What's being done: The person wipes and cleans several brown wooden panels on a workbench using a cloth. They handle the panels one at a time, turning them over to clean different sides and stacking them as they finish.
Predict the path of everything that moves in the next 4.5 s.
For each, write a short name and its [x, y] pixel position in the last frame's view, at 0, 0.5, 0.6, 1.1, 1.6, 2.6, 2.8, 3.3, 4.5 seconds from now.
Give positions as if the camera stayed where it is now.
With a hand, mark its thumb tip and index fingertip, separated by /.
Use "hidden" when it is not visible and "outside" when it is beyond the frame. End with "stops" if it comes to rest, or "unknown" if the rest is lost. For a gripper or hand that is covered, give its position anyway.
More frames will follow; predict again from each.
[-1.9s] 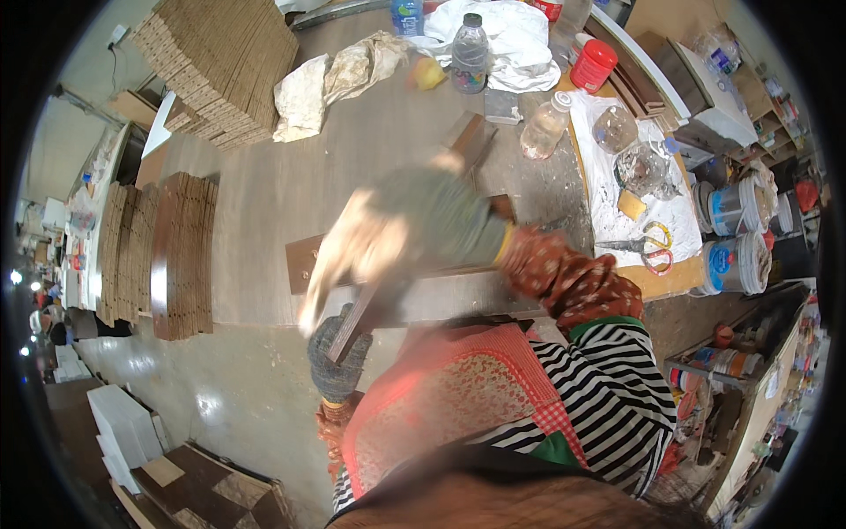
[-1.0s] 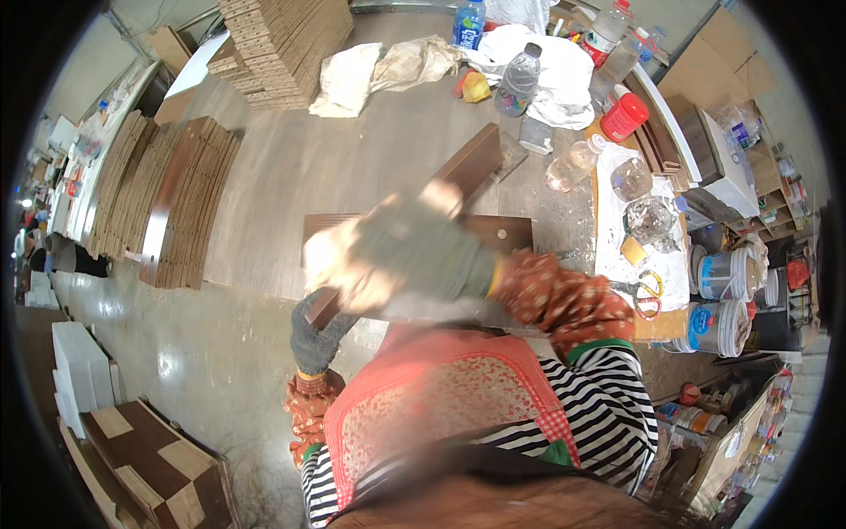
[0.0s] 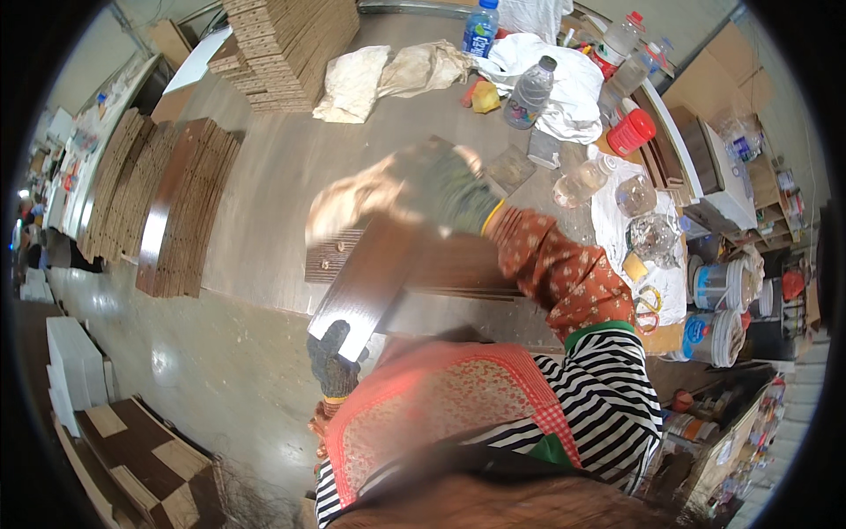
stained peach wiping cloth: [364, 196] [454, 100] [447, 121] [411, 172] [383, 215] [342, 239] [317, 322] [328, 175] [283, 263]
brown wooden panel: [386, 258] [388, 243] [389, 245] [384, 259] [377, 263] [380, 258] [402, 233] [391, 269] [416, 256]
left hand: [336, 328]/[336, 318] [342, 327]/[341, 314] [337, 324]/[339, 315] [357, 331]/[342, 322] [345, 322]/[344, 315] [377, 336]/[358, 307] [374, 330]/[341, 302] [338, 307]/[325, 288] [283, 283]/[260, 270]
right hand: [414, 222]/[390, 180] [487, 114]/[495, 96] [473, 154]/[462, 122] [451, 202]/[442, 177] [428, 237]/[412, 206] [358, 247]/[335, 231] [345, 321]/[324, 311] [407, 183]/[394, 166] [467, 246]/[472, 203]

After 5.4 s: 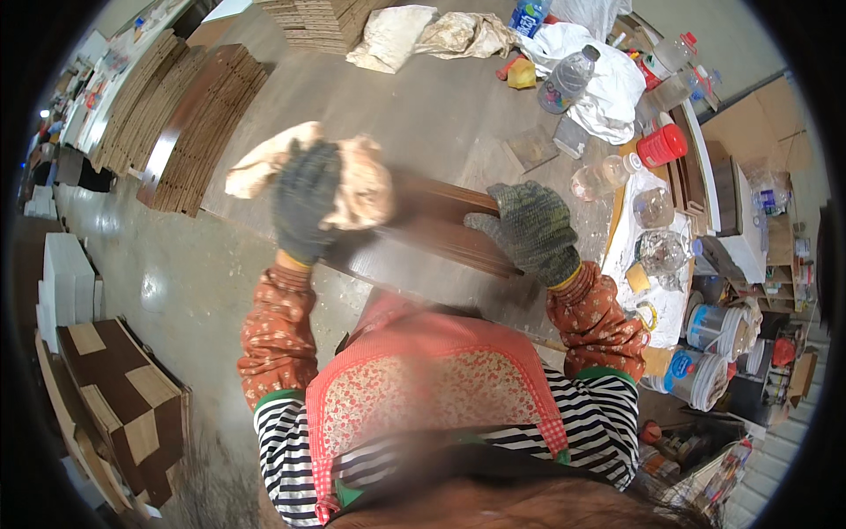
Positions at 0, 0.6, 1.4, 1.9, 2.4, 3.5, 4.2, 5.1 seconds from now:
stained peach wiping cloth: [337, 175] [380, 185] [340, 188] [305, 178] [224, 237] [227, 143] [304, 119] [304, 119]
brown wooden panel: [416, 205] [444, 210] [423, 214] [423, 214] [423, 214] [423, 214] [423, 214] [420, 205]
small yellow sanding sponge: [637, 278] [637, 278] [637, 278] [637, 278] [637, 278] [637, 278] [638, 276] [523, 259]
left hand: [355, 195]/[337, 152] [394, 216]/[384, 165] [361, 203]/[367, 172] [328, 202]/[323, 170] [245, 241]/[235, 227] [256, 178]/[237, 137] [254, 239]/[243, 222] [333, 183]/[336, 158]
right hand: [474, 222]/[494, 200] [463, 241]/[468, 196] [457, 265]/[458, 177] [449, 263]/[450, 179] [450, 258]/[452, 177] [602, 273]/[622, 259] [631, 284]/[649, 265] [384, 254]/[371, 220]

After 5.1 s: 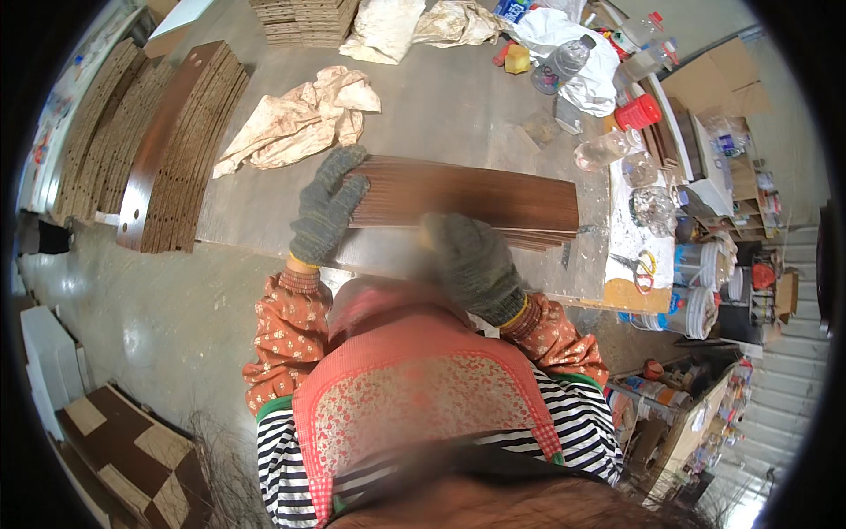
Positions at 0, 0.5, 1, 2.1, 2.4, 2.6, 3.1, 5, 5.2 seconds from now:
stained peach wiping cloth: [301, 122] [301, 122] [301, 122] [301, 122] [301, 122] [301, 122] [301, 122] [326, 210] [243, 226]
brown wooden panel: [460, 196] [464, 199] [467, 196] [473, 198] [472, 196] [474, 197] [448, 197] [437, 197] [437, 197]
small yellow sanding sponge: [553, 233] [452, 240] hidden [351, 232] [367, 228] [397, 231] [565, 239] [618, 228] [618, 228]
left hand: [363, 185]/[359, 158] [361, 186]/[370, 165] [364, 179]/[374, 160] [358, 175]/[369, 154] [353, 172]/[365, 153] [351, 179]/[360, 148] [331, 174]/[339, 151] [338, 221]/[311, 197] [218, 234]/[222, 216]
right hand: [443, 250]/[428, 218] [447, 256]/[444, 225] [375, 270]/[389, 228] [352, 268]/[347, 234] [358, 265]/[363, 231] [384, 262]/[408, 216] [558, 251]/[582, 226] [434, 230]/[446, 162] [434, 229]/[446, 163]

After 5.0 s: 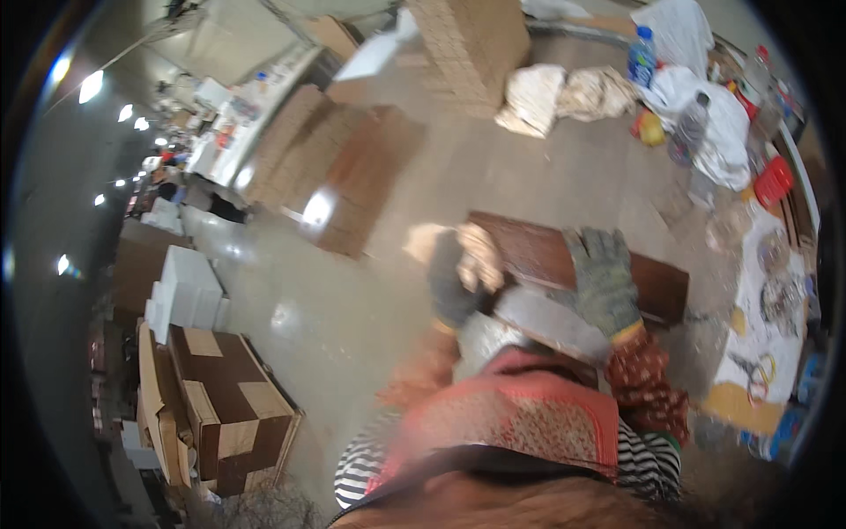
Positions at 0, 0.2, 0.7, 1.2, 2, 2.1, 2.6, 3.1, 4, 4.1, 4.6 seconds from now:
stained peach wiping cloth: [465, 254] [403, 251] [413, 243] [451, 205] [434, 194] [426, 191] [431, 217] [472, 224] [714, 303] [728, 316] [733, 307]
left hand: [475, 266]/[457, 242] [382, 251]/[388, 239] [403, 242]/[397, 237] [449, 197]/[441, 187] [431, 181]/[427, 187] [422, 175]/[413, 167] [429, 217]/[417, 204] [474, 247]/[444, 205] [531, 246]/[535, 211] [542, 261]/[553, 219] [610, 310]/[636, 257]
right hand: [553, 291]/[569, 230] [554, 291]/[570, 232] [552, 288]/[571, 232] [552, 289]/[572, 238] [553, 282]/[573, 230] [552, 285]/[571, 232] [553, 287]/[571, 233] [493, 292]/[522, 216] [705, 290]/[716, 277] [724, 301]/[738, 295] [708, 306]/[738, 264]

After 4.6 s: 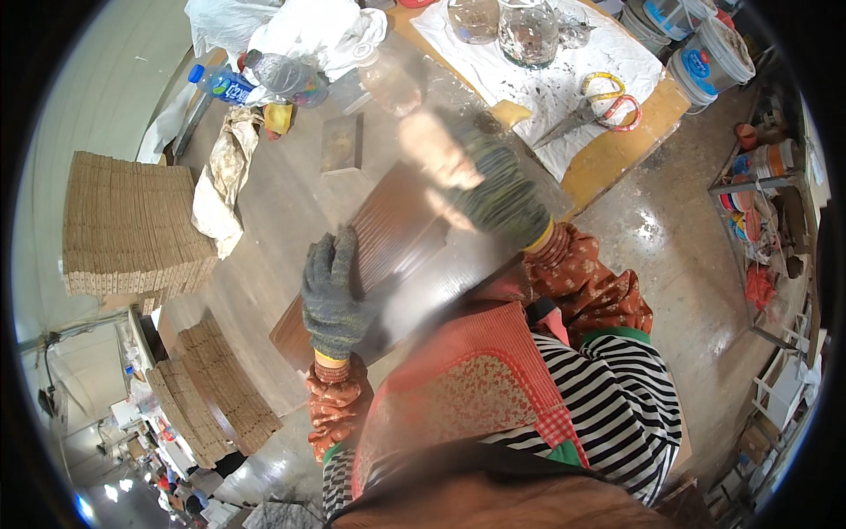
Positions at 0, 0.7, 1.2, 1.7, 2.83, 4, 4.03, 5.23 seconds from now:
stained peach wiping cloth: [438, 159] [465, 131] [474, 129] [470, 107] [402, 49] [436, 142] [445, 139] [343, 257]
brown wooden panel: [370, 249] [370, 249] [370, 249] [370, 249] [370, 249] [388, 247] stops
clear bottle with white cap: [390, 82] [390, 82] [375, 88] [357, 85] [376, 82] stops
left hand: [391, 282]/[349, 234] [380, 292]/[340, 239] [403, 104]/[367, 79] [386, 100]/[366, 83] [363, 158]/[323, 116] [387, 294]/[329, 248] [386, 294]/[327, 248] [314, 335]/[297, 330]
right hand: [422, 191]/[396, 120] [467, 140]/[457, 112] [493, 91]/[466, 87] [477, 103]/[466, 87] [410, 65]/[393, 33] [435, 156]/[430, 133] [435, 153]/[430, 127] [337, 304]/[309, 290]

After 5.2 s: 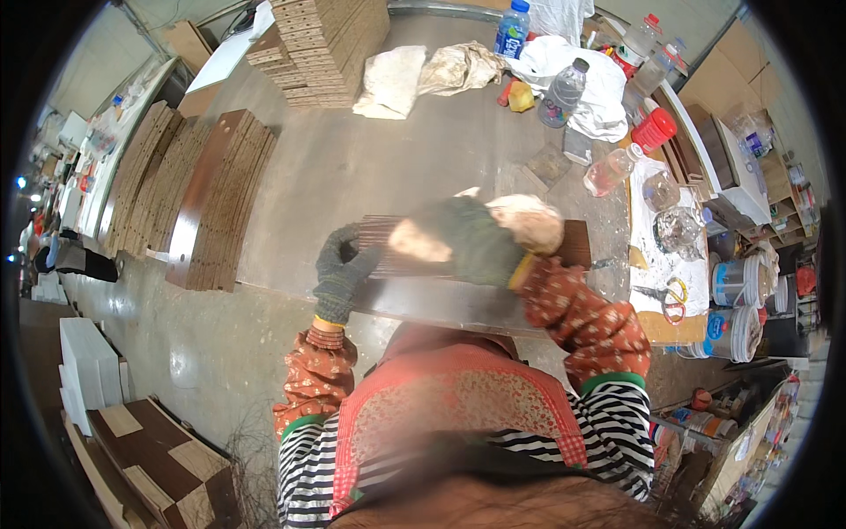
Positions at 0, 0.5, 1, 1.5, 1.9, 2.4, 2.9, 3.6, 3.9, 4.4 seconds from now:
stained peach wiping cloth: [482, 227] [560, 214] [504, 197] [335, 195] [369, 204] [547, 202] [594, 210] [402, 240] [465, 239] [491, 236]
brown wooden panel: [463, 245] [464, 245] [445, 234] [451, 236] [472, 237] [443, 248] [451, 235] [439, 244] [439, 234] [454, 235]
left hand: [374, 251]/[357, 232] [372, 245]/[365, 237] [356, 255]/[363, 237] [369, 243]/[372, 227] [368, 262]/[368, 244] [351, 267]/[345, 244] [359, 260]/[355, 239] [374, 262]/[375, 247] [382, 258]/[383, 236] [378, 267]/[384, 244]
right hand: [434, 251]/[422, 218] [547, 217]/[554, 200] [490, 200]/[490, 193] [323, 202]/[334, 212] [313, 229]/[324, 220] [528, 203]/[529, 196] [583, 208]/[583, 183] [373, 255]/[353, 211] [452, 237]/[425, 201] [478, 230]/[453, 199]

